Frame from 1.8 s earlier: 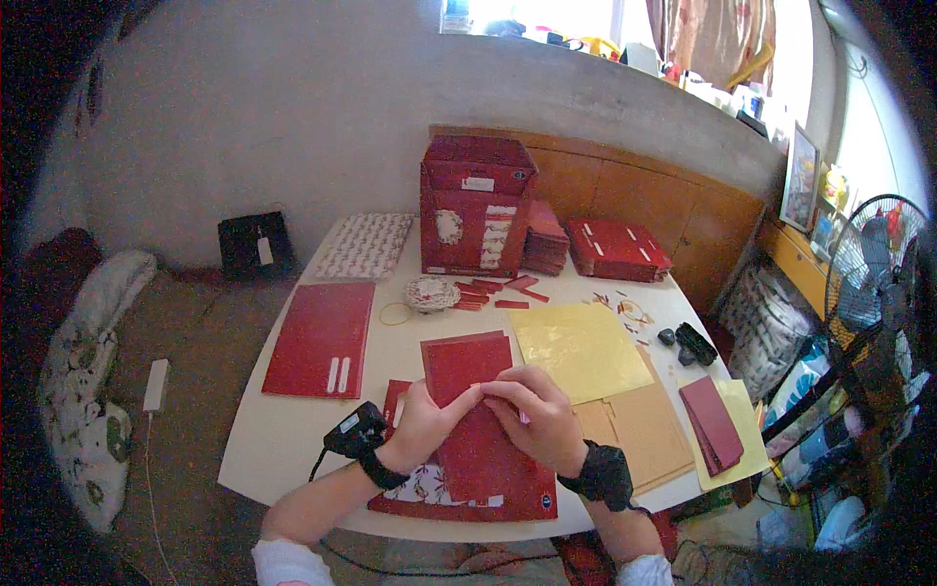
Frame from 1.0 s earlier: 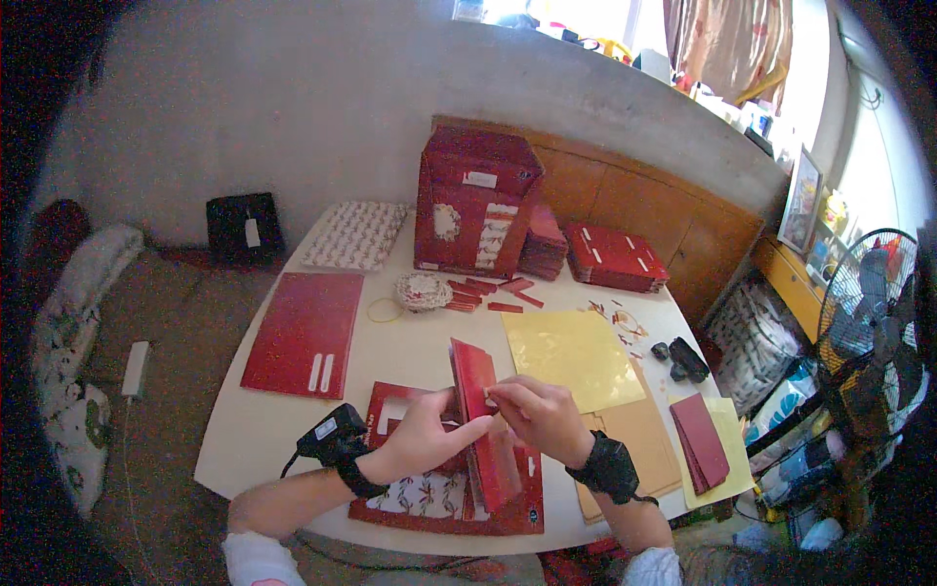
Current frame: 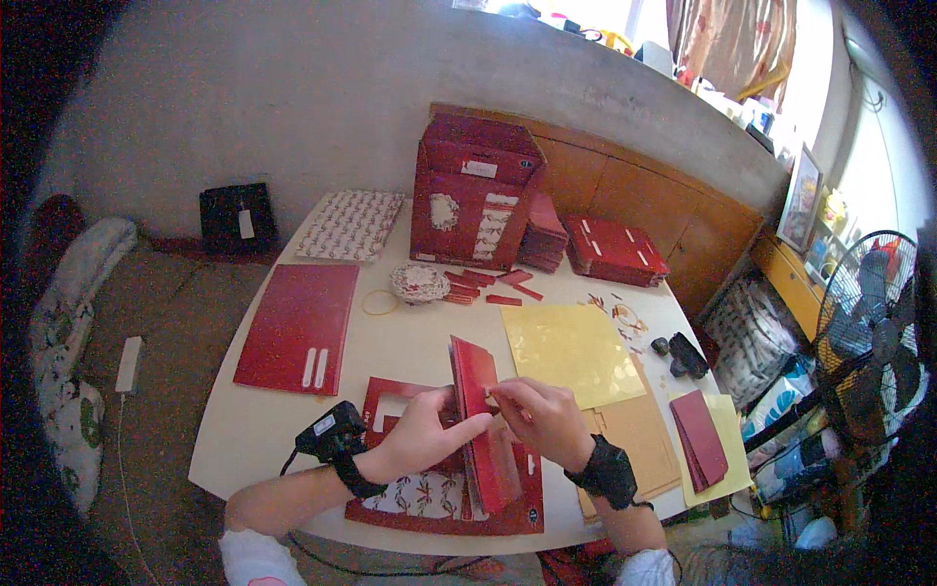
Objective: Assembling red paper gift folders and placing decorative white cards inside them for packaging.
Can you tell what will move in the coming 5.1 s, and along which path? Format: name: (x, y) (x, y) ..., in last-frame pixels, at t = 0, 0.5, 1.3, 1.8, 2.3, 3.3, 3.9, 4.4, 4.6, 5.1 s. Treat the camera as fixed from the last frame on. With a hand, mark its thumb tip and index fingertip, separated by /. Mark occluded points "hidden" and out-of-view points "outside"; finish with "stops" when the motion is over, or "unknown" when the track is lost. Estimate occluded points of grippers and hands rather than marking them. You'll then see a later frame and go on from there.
stack of red paper folders: (485, 423) (479, 428) (412, 404) (409, 396) (389, 383) (408, 391) (411, 392) (408, 390) (410, 391) (421, 395)
small red label strip: hidden hidden hidden hidden hidden hidden hidden (484, 296) (487, 296) (427, 373)
left hand: (488, 420)/(487, 402) (478, 419)/(478, 404) (391, 384)/(403, 378) (381, 375)/(392, 369) (358, 358)/(366, 361) (385, 369)/(397, 369) (387, 368)/(399, 369) (387, 368)/(398, 368) (390, 366)/(402, 366) (402, 377)/(412, 368)
right hand: (501, 401)/(499, 394) (503, 396)/(505, 393) (631, 319)/(635, 320) (630, 321)/(634, 323) (591, 312)/(592, 308) (476, 306)/(481, 298) (478, 304)/(483, 300) (492, 295)/(496, 300) (492, 299)/(497, 303) (454, 366)/(453, 362)

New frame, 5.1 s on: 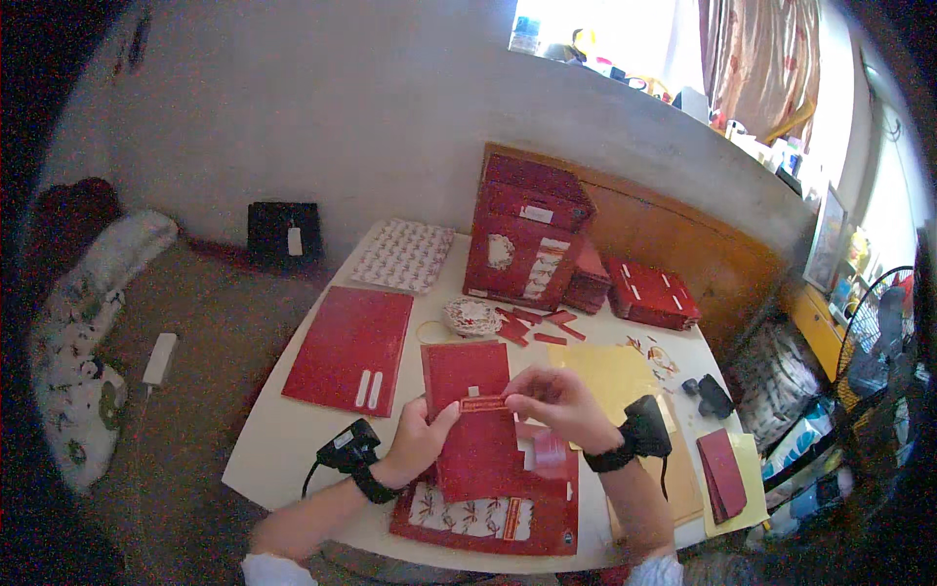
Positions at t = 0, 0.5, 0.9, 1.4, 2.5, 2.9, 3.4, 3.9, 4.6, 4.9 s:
stack of red paper folders: (473, 423) (474, 428) (473, 426) (469, 426) (476, 436) (478, 435) (491, 441) (540, 448) (561, 448) (558, 445)
small red label strip: (485, 403) (474, 409) (474, 408) (474, 413) (474, 414) (475, 418) (490, 411) (540, 412) (561, 419) (561, 418)
left hand: (457, 406)/(465, 398) (461, 418)/(466, 405) (463, 418)/(468, 405) (475, 415)/(470, 398) (482, 428)/(477, 405) (482, 431)/(477, 406) (498, 442)/(491, 415) (551, 439)/(547, 422) (572, 447)/(567, 430) (571, 447)/(565, 429)
right hand: (512, 398)/(510, 395) (500, 411)/(503, 401) (502, 405)/(511, 396) (494, 412)/(514, 401) (498, 416)/(498, 399) (495, 426)/(501, 406) (506, 420)/(506, 401) (555, 420)/(553, 408) (568, 424)/(568, 412) (569, 425)/(569, 415)

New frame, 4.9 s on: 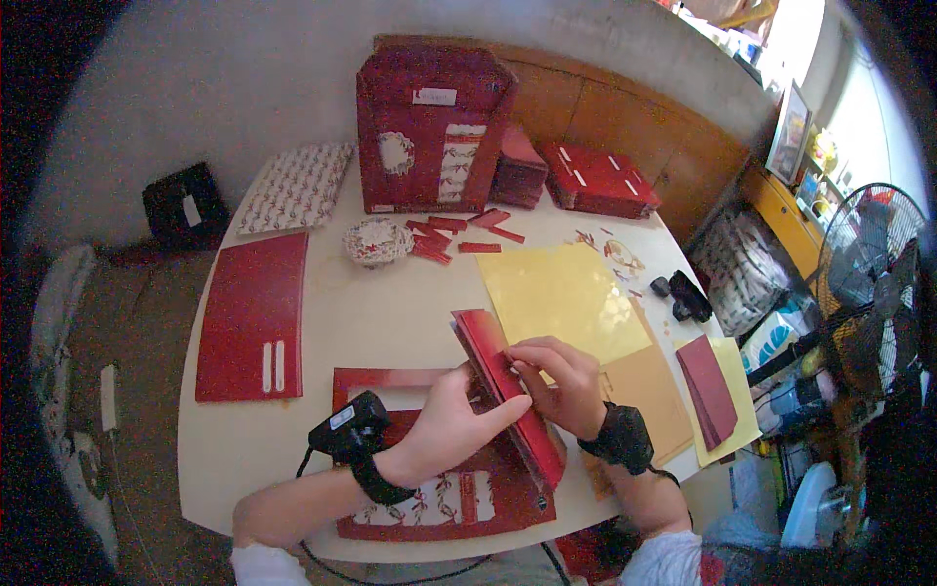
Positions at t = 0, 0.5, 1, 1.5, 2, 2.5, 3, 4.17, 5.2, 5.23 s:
small red label strip: (507, 357) hidden hidden hidden (515, 357) (518, 356) hidden (521, 354) (537, 343) (537, 342)
left hand: (525, 401)/(514, 372) (524, 401)/(514, 372) (521, 399)/(514, 373) (517, 397)/(513, 374) (508, 385)/(511, 372) stops

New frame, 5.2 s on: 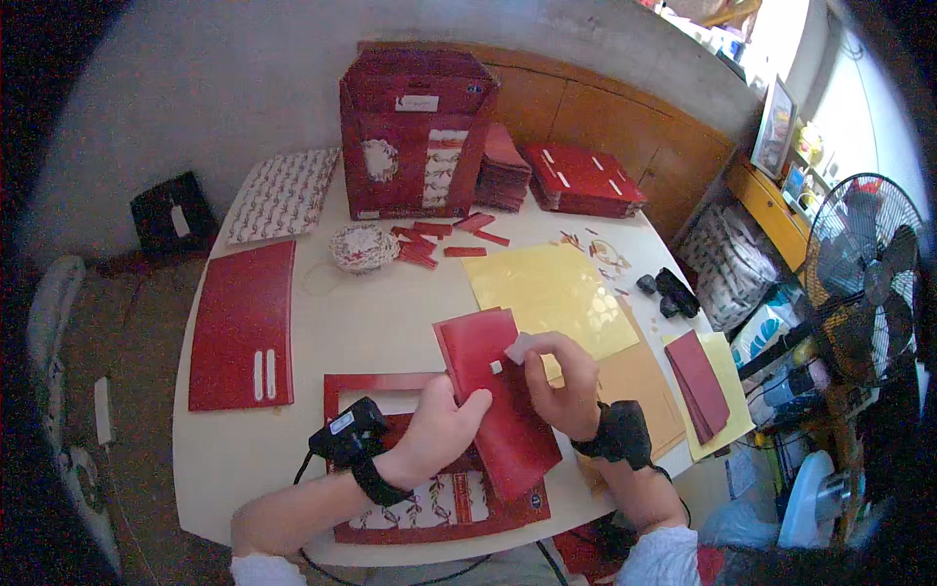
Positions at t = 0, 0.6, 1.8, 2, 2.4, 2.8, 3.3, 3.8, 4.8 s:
stack of red paper folders: (498, 401) (425, 370) (372, 380) (369, 381) (369, 379) (366, 372) (360, 362) (362, 358) (420, 400)
small red label strip: (518, 349) (530, 291) (469, 277) stops
round white wreath card: hidden hidden hidden hidden hidden hidden hidden (365, 248) (464, 381)
left hand: (488, 389)/(498, 384) (399, 355)/(409, 350) (341, 369)/(348, 353) (339, 369)/(346, 351) (336, 366)/(344, 350) (331, 356)/(337, 338) (327, 351)/(333, 341) (332, 348)/(340, 338) (390, 386)/(399, 370)
right hand: (524, 357)/(525, 349) (544, 281)/(537, 286) (497, 252)/(494, 254) (477, 274)/(475, 263) (477, 278)/(474, 269) (476, 265)/(473, 251) (371, 267)/(367, 249) (381, 267)/(376, 259) (491, 364)/(486, 342)

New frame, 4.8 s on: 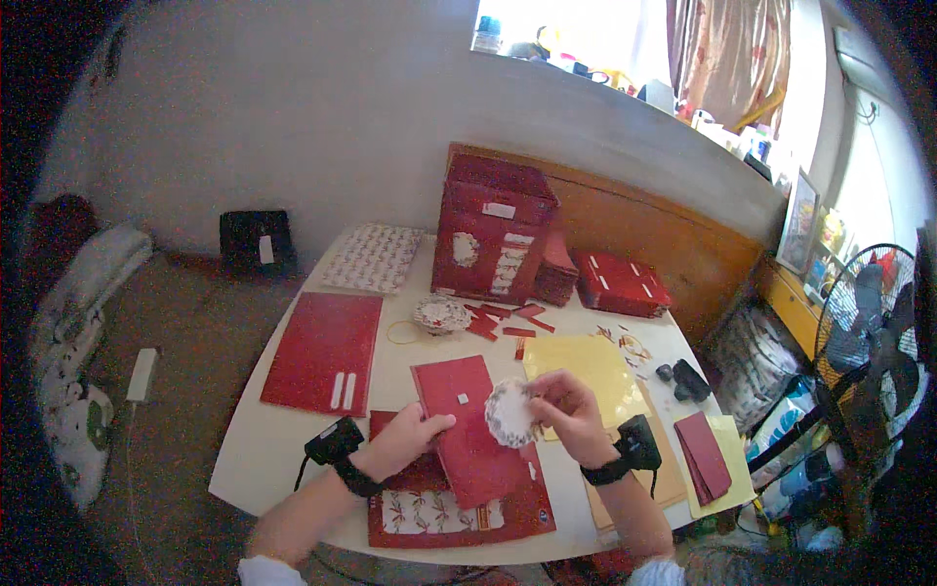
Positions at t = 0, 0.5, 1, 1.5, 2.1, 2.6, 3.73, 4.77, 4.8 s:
stack of red paper folders: (470, 431) (507, 440) (519, 438) (514, 441) (515, 439) (500, 432) (502, 392) (509, 440) (508, 440)
round white wreath card: (511, 412) (524, 425) (526, 428) (520, 433) (516, 432) (495, 419) hidden hidden hidden
left hand: (449, 415)/(457, 406) (499, 438)/(508, 419) (510, 438)/(523, 416) (493, 429)/(511, 421) (501, 428)/(512, 410) (502, 414)/(499, 400) (515, 427)/(508, 391) (510, 434)/(512, 421) (510, 434)/(512, 422)
right hand: (533, 401)/(531, 386) (546, 419)/(549, 410) (547, 423)/(553, 413) (543, 427)/(550, 418) (535, 428)/(549, 418) (522, 437)/(540, 404) (509, 438)/(515, 401) (528, 428)/(525, 416) (527, 429)/(525, 417)

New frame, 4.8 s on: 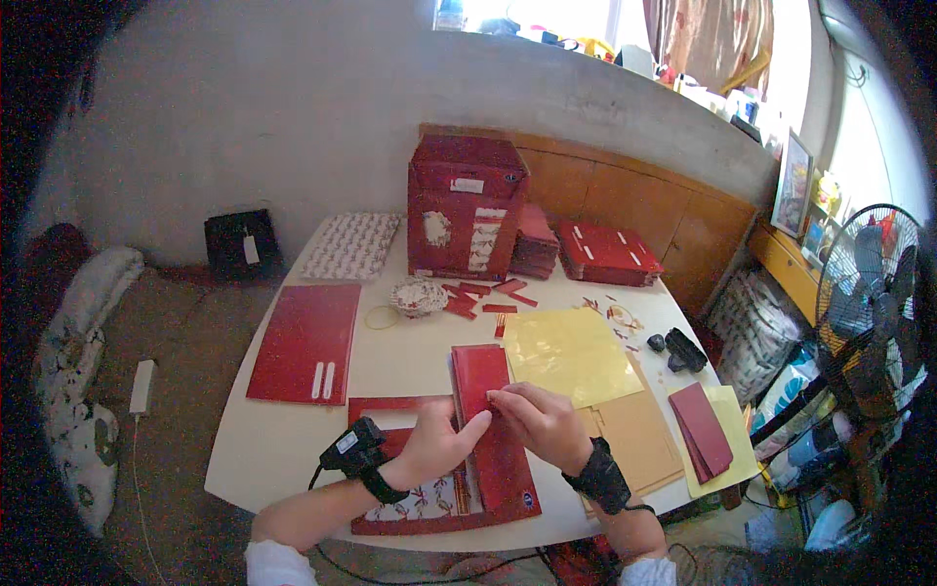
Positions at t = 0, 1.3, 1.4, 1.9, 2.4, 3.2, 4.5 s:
stack of red paper folders: (485, 420) (486, 423) (487, 424) (473, 427) (426, 404) (419, 400) (424, 395)
left hand: (485, 414)/(488, 401) (482, 416)/(485, 408) (485, 415)/(487, 408) (464, 411)/(468, 409) (404, 388)/(411, 386) (395, 380)/(403, 379) (403, 379)/(412, 380)
right hand: (504, 408)/(499, 396) (501, 410)/(495, 400) (499, 411)/(497, 398) (591, 346)/(592, 345) (626, 321)/(633, 323) (536, 310)/(536, 305) (435, 308)/(431, 302)

